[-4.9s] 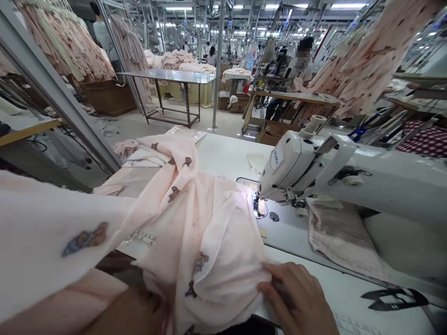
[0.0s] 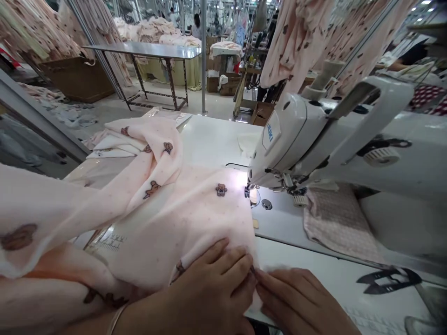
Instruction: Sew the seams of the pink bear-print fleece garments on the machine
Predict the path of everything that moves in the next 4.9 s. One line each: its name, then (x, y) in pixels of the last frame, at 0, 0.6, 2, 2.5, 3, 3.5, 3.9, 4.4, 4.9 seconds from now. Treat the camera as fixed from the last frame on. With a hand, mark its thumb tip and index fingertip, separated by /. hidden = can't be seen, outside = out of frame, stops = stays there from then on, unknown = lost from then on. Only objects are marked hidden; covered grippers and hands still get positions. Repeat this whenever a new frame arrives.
pink bear-print fleece garment: (168, 223) (174, 176) hidden hidden (148, 233) (155, 196) (150, 213) (155, 204) (167, 186)
left hand: (259, 321)/(257, 275) (238, 205)/(241, 202) unknown
right hand: (274, 297)/(255, 286) (257, 213)/(247, 204) unknown

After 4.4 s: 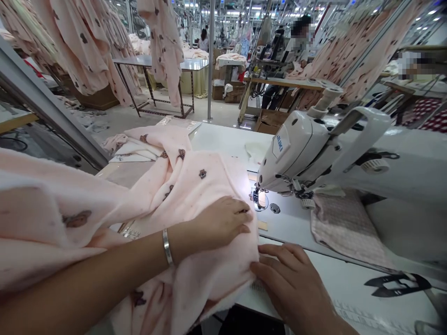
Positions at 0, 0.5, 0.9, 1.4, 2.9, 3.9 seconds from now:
pink bear-print fleece garment: (175, 205) (183, 189) (188, 186) (189, 186) (175, 207) (180, 203)
left hand: (250, 228)/(253, 223) (256, 211)/(258, 209) (255, 209)/(259, 208) (254, 218)/(259, 216) (230, 245)/(240, 217) (245, 204)/(243, 209)
right hand: (266, 265)/(253, 267) (271, 245)/(257, 246) (279, 245)/(262, 243) (273, 252)/(258, 248) (192, 183)/(191, 169) (271, 219)/(266, 218)

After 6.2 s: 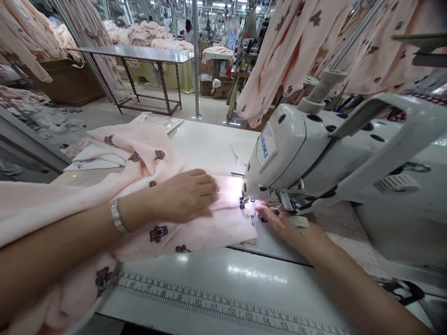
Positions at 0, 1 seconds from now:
pink bear-print fleece garment: (157, 228) (165, 216)
left hand: (217, 226)/(222, 213) (244, 241)/(243, 222)

